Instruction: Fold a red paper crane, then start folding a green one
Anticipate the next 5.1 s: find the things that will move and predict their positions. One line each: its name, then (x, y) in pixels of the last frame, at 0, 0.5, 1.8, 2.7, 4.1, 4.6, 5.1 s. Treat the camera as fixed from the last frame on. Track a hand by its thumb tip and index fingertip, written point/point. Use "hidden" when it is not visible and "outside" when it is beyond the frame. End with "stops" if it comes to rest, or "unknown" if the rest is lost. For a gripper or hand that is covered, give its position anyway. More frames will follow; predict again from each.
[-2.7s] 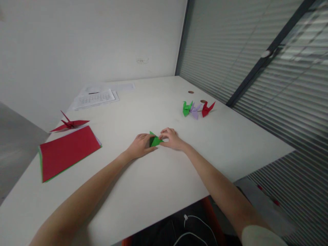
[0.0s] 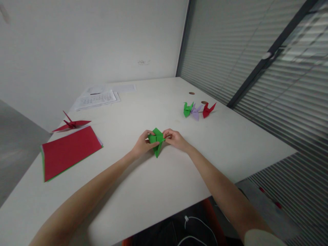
partly folded green origami paper: (157, 140) (157, 145) (154, 139) (165, 157) (163, 138) stops
left hand: (160, 143)/(154, 136) (160, 145)/(152, 143) (151, 141)/(151, 131) (169, 161)/(172, 151) (172, 220)/(189, 187) unknown
right hand: (163, 140)/(164, 138) (160, 144)/(163, 141) (163, 143)/(157, 144) (159, 146)/(158, 145) (165, 136)/(165, 124) (164, 137)/(163, 126) (164, 137)/(163, 127)

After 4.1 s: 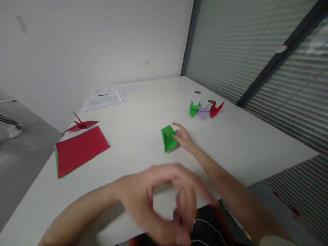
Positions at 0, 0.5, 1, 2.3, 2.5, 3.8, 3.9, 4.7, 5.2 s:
partly folded green origami paper: (169, 138) (167, 140) (167, 140) (159, 133) (158, 135) (161, 140) stops
right hand: (171, 136)/(171, 124) (170, 137)/(169, 126) (171, 137)/(169, 127) (165, 141)/(165, 142) (164, 142)/(164, 143) (166, 144)/(164, 144) (166, 143)/(164, 143) (166, 142)/(165, 142) (161, 152)/(160, 144)

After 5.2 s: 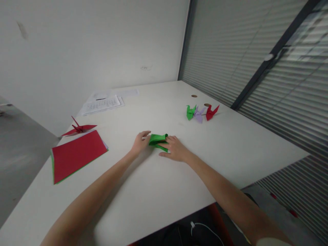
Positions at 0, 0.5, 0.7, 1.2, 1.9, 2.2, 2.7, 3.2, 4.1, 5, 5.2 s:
partly folded green origami paper: (159, 141) (159, 138) (161, 138) (163, 138) (163, 136) (163, 137) (162, 142) (162, 143) (164, 145) (164, 143) (162, 142)
left hand: (152, 135)/(152, 133) (153, 138)/(152, 134) (154, 138)/(153, 135) (156, 137)/(155, 132) (151, 132)/(153, 129) (152, 133)/(153, 130) (150, 134)/(158, 130) (148, 132)/(159, 132) (150, 133)/(160, 133) (151, 132)/(157, 132) (150, 131)/(155, 131)
right hand: (159, 155)/(158, 147) (160, 151)/(160, 147) (160, 150)/(161, 148) (167, 135)/(165, 137) (167, 136)/(165, 134) (168, 136)/(165, 134) (167, 140)/(164, 138) (168, 136)/(162, 138) (178, 129)/(161, 138) (178, 128)/(160, 135) (178, 128)/(161, 134)

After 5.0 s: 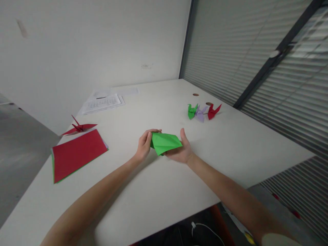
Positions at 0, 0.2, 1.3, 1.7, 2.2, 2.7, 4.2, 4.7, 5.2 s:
partly folded green origami paper: (165, 143) (162, 142) (163, 139) (161, 138) (165, 147) (166, 145) (158, 147) (154, 154) (156, 148)
left hand: (152, 132)/(158, 132) (151, 131)/(155, 131) (164, 144)/(156, 126) (162, 141)/(154, 125) (161, 140)/(167, 139) (160, 137)/(164, 134) (152, 139)/(156, 137) (153, 145)/(159, 135) (153, 141)/(150, 142)
right hand: (180, 128)/(161, 135) (179, 128)/(161, 134) (165, 141)/(165, 144) (174, 131)/(171, 134) (175, 131)/(177, 129) (172, 133)/(174, 132) (162, 145)/(165, 143) (159, 147)/(159, 142) (162, 144)/(160, 140)

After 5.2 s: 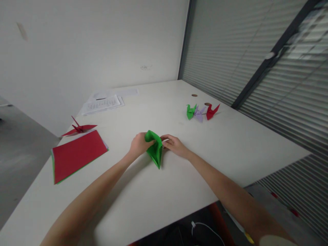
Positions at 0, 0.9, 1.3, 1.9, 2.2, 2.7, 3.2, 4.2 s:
partly folded green origami paper: (155, 148) (160, 148) (157, 148) (155, 144) (156, 146) (160, 144) (162, 142) (163, 146)
left hand: (153, 141)/(150, 142) (157, 138)/(158, 138) (154, 136)/(158, 135) (152, 135)/(154, 130) (154, 134)/(155, 141) (155, 133)/(160, 137) (158, 143)/(160, 132) (161, 147)/(161, 134)
right hand: (161, 143)/(160, 140) (163, 140)/(163, 139) (165, 136)/(161, 138) (161, 144)/(160, 138) (160, 145)/(159, 137) (162, 142)/(161, 136) (164, 140)/(164, 135) (164, 143)/(164, 136)

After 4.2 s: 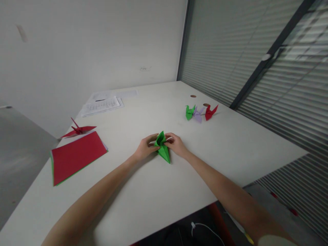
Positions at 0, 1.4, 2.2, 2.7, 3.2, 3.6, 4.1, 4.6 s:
left hand: (161, 148)/(160, 135) (163, 147)/(160, 134) (164, 149)/(162, 135) (162, 144)/(161, 135) (159, 144)/(159, 135) (157, 147)/(159, 138) (161, 148)/(162, 138) (157, 140)/(159, 140)
right hand: (164, 144)/(163, 137) (163, 138)/(164, 140) (166, 135)/(168, 137) (165, 138)/(165, 138) (163, 144)/(161, 137) (163, 147)/(159, 142) (163, 147)/(161, 143) (162, 148)/(161, 139)

